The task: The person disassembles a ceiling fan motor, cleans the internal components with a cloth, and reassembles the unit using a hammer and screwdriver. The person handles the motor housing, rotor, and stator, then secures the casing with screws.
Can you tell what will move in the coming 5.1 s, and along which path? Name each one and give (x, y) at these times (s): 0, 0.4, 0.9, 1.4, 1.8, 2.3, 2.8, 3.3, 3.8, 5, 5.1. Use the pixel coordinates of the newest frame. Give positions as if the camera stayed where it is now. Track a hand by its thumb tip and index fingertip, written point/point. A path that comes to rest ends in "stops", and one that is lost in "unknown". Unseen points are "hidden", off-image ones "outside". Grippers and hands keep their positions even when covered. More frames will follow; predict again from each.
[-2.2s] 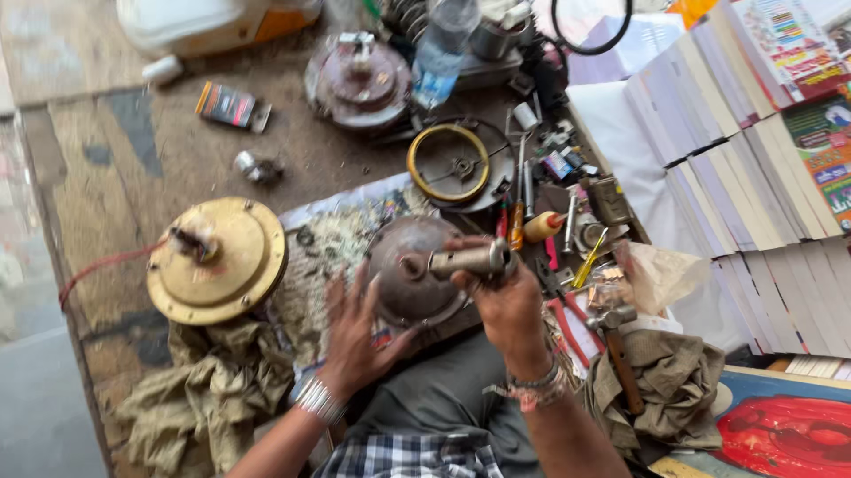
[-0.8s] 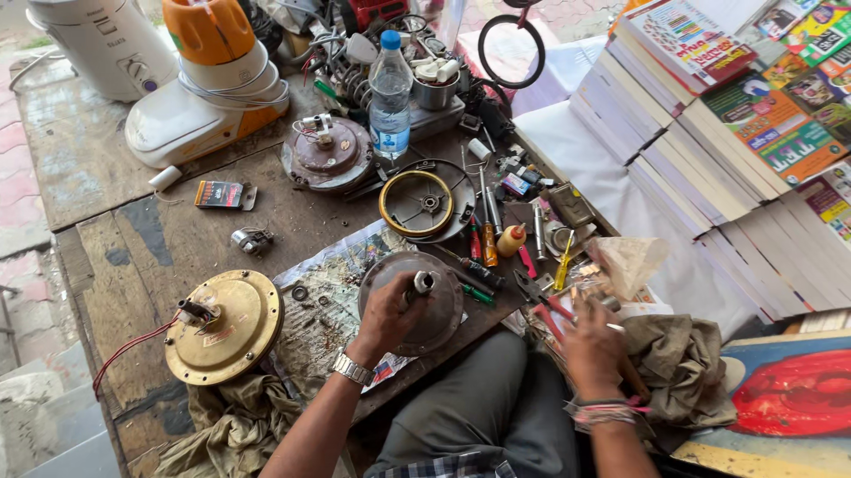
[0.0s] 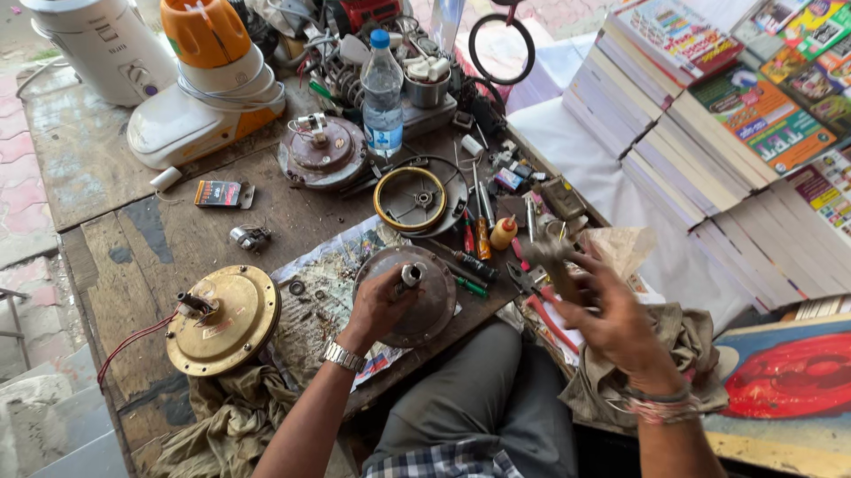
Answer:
dark brown fan motor housing with copper stator: (407, 296) (407, 296) (407, 296) (407, 296) (407, 296) (407, 296) (407, 296) (407, 296) (407, 296) (390, 303) (393, 309)
short steel pipe: (406, 280) (407, 282) (419, 287) (411, 278) (405, 270) (403, 277) (403, 283) (402, 279) (290, 289) (299, 373) (299, 373)
wooden-handled hammer: (560, 275) (485, 275) (510, 252) (568, 263) (496, 265) (514, 261) (532, 256) (489, 297) (589, 319) (587, 333) (587, 333)
left hand: (420, 296)/(416, 274) (417, 295)/(415, 270) (418, 297)/(422, 269) (419, 293)/(417, 267) (414, 289)/(411, 268) (415, 291)/(410, 266) (415, 296)/(410, 270) (410, 293)/(409, 266) (321, 303)/(309, 291) (395, 286)/(352, 253) (387, 283)/(352, 257)
right hand: (564, 306)/(570, 262) (506, 325)/(510, 290) (521, 310)/(523, 277) (543, 322)/(552, 284) (507, 319)/(516, 277) (526, 327)/(533, 278) (528, 331)/(538, 278) (490, 324)/(496, 287) (589, 345)/(599, 317) (463, 374)/(461, 349) (467, 371)/(465, 345)

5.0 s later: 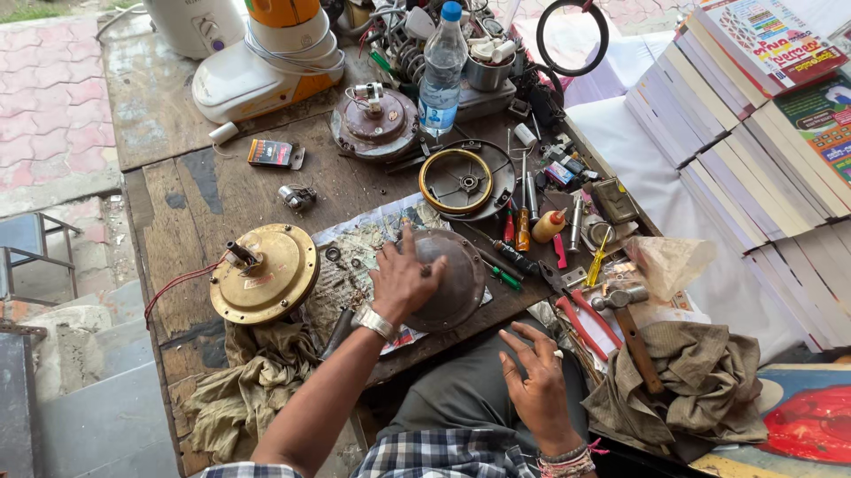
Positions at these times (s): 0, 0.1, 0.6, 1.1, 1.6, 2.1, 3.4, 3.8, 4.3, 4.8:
dark brown fan motor housing with copper stator: (435, 279) (437, 285) (420, 282) (431, 287) (424, 280) (408, 275) (412, 291) (413, 295) stops
gold rotor ring: (456, 181) (456, 181) (456, 181) (456, 181) (456, 181) (465, 167) (418, 286) (418, 289) (422, 291) (427, 287)
left hand: (442, 262)/(403, 224) (435, 259)/(402, 229) (395, 246)/(436, 252) (410, 253)/(446, 270) (394, 256)/(430, 266) (383, 255)/(415, 265) (390, 275)/(424, 269) (387, 276)/(426, 272) (394, 275)/(427, 263) (397, 274)/(429, 261)
right hand: (501, 360)/(503, 334) (506, 357)/(507, 331) (430, 342)/(465, 256) (441, 314)/(454, 274) (465, 232)/(474, 221) (447, 211)/(453, 206) (424, 356)/(427, 329) (398, 379)/(464, 278) (388, 356)/(430, 251) (383, 351)/(431, 250)

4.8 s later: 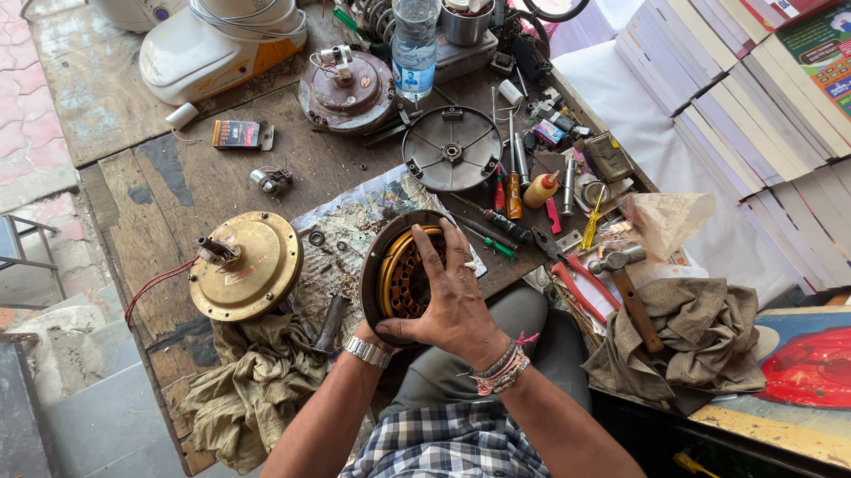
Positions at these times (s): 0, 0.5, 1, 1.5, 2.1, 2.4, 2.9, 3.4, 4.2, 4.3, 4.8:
gold rotor ring: (415, 275) (421, 272) (402, 274) (403, 264) (418, 286) (425, 284) (418, 284) (431, 289) (413, 280) (413, 278) (429, 283)
left hand: (386, 253)/(418, 236) (393, 255)/(424, 236) (373, 255)/(413, 245) (370, 249)/(406, 237) (397, 258)/(426, 244) (391, 259)/(422, 252) (385, 258)/(425, 256) (400, 262)/(427, 269) (391, 255)/(417, 254) (390, 256)/(412, 249) (399, 258)/(424, 263)
right hand: (380, 336)/(418, 226) (388, 338)/(433, 227) (434, 305)/(440, 259) (391, 381)/(395, 335) (404, 348)/(427, 246) (402, 346)/(432, 241) (408, 339)/(438, 247) (437, 284)/(437, 270) (431, 305)/(455, 330) (429, 321)/(452, 265) (408, 313)/(447, 233)

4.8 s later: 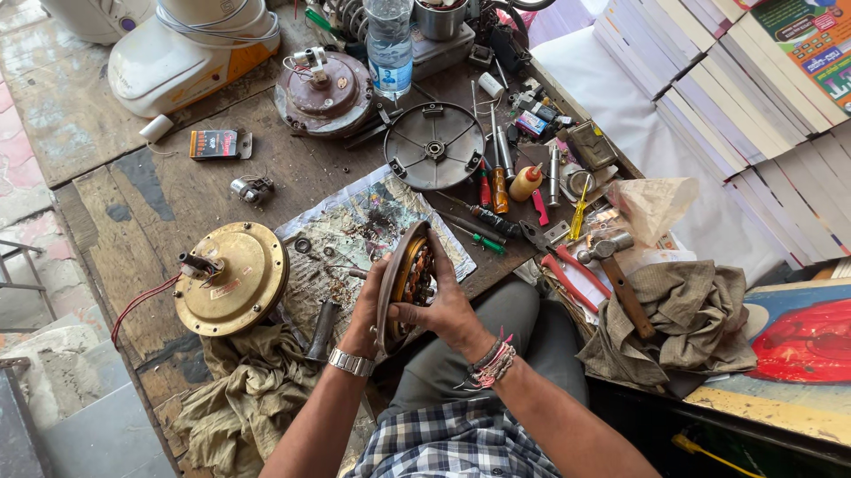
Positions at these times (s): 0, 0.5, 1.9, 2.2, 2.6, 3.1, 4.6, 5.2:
dark brown fan motor housing with copper stator: (403, 285) (407, 282) (395, 254) (420, 254) (417, 261) (404, 262) stops
short steel pipe: (323, 329) (323, 329) (323, 329) (323, 329) (323, 329) (324, 317) (306, 280) (351, 289)
gold rotor ring: (414, 285) (420, 277) (604, 223) (610, 232) stops
left hand: (383, 260)/(411, 263) (385, 255)/(415, 263) (376, 227)/(364, 218) (434, 237)/(392, 201) (429, 282)/(385, 212) (335, 333)/(311, 315) (327, 282)/(298, 270) (374, 285)/(364, 287)
right hand: (394, 317)/(430, 232) (404, 315)/(433, 227) (552, 248)/(573, 212) (528, 274)/(535, 255) (579, 292)/(588, 272) (596, 303)/(602, 288) (414, 296)/(410, 261) (430, 217)/(425, 225)

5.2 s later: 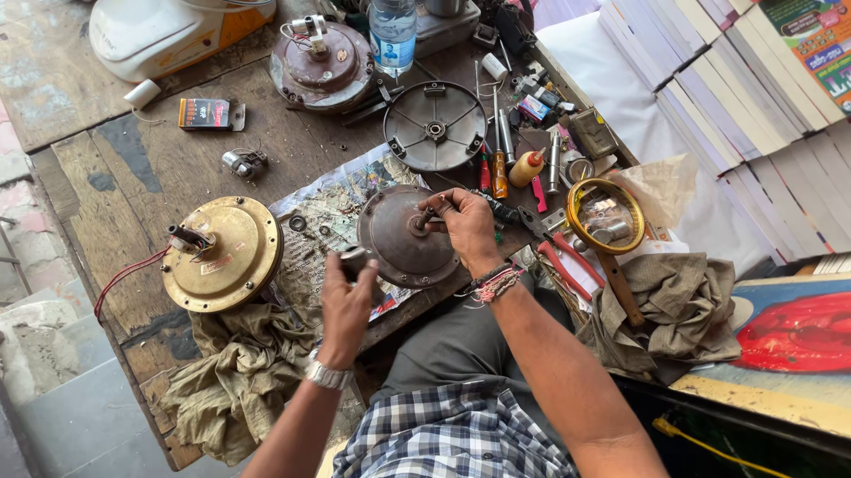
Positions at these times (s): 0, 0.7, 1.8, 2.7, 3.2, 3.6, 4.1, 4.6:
short steel pipe: (352, 264) (343, 238) (416, 176) (416, 209) (421, 210) (419, 212) (405, 224) (406, 225)
wooden-handled hammer: (617, 280) (617, 280) (617, 280) (626, 277) (647, 299) (591, 291) (459, 246) (461, 250)
left hand: (375, 262)/(363, 263) (365, 242)/(357, 229) (430, 186)/(422, 171) (426, 223)/(419, 203) (432, 227)/(426, 203) (431, 227)/(425, 204) (424, 234)/(422, 202) (426, 237)/(421, 209)
right hand: (434, 196)/(428, 204) (418, 207)/(417, 191) (422, 216)/(435, 188) (619, 302)/(644, 275) (645, 317)/(661, 302) (582, 316)/(575, 304) (460, 273)/(471, 237) (485, 284)/(472, 268)

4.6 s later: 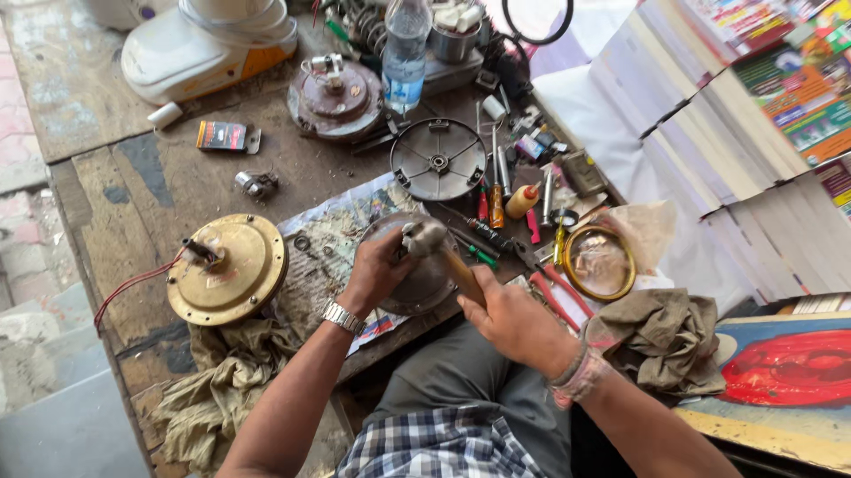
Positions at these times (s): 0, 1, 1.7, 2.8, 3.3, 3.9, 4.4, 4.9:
dark brown fan motor housing with copper stator: (408, 264) (408, 264) (408, 264) (408, 264) (414, 258) (391, 250) (397, 279) (405, 284)
short steel pipe: (404, 244) (405, 257) (414, 242) (273, 346) stops
wooden-handled hammer: (455, 268) (455, 277) (467, 304) (385, 337) stops
gold rotor ring: (598, 263) (598, 263) (598, 263) (598, 263) (608, 252) (601, 250) (434, 274) (425, 280)
left hand: (422, 257)/(419, 231) (422, 260)/(420, 230) (425, 255)/(419, 231) (397, 290)/(352, 237) (417, 258)/(370, 221) (357, 222)/(397, 216) (392, 261)/(420, 247) (383, 260)/(413, 243)
right hand: (477, 303)/(465, 287) (465, 300)/(474, 267) (468, 334)/(475, 314) (527, 271)/(569, 237) (554, 248)/(617, 222) (556, 269)/(636, 212) (391, 320)/(448, 219) (378, 328)/(436, 228)

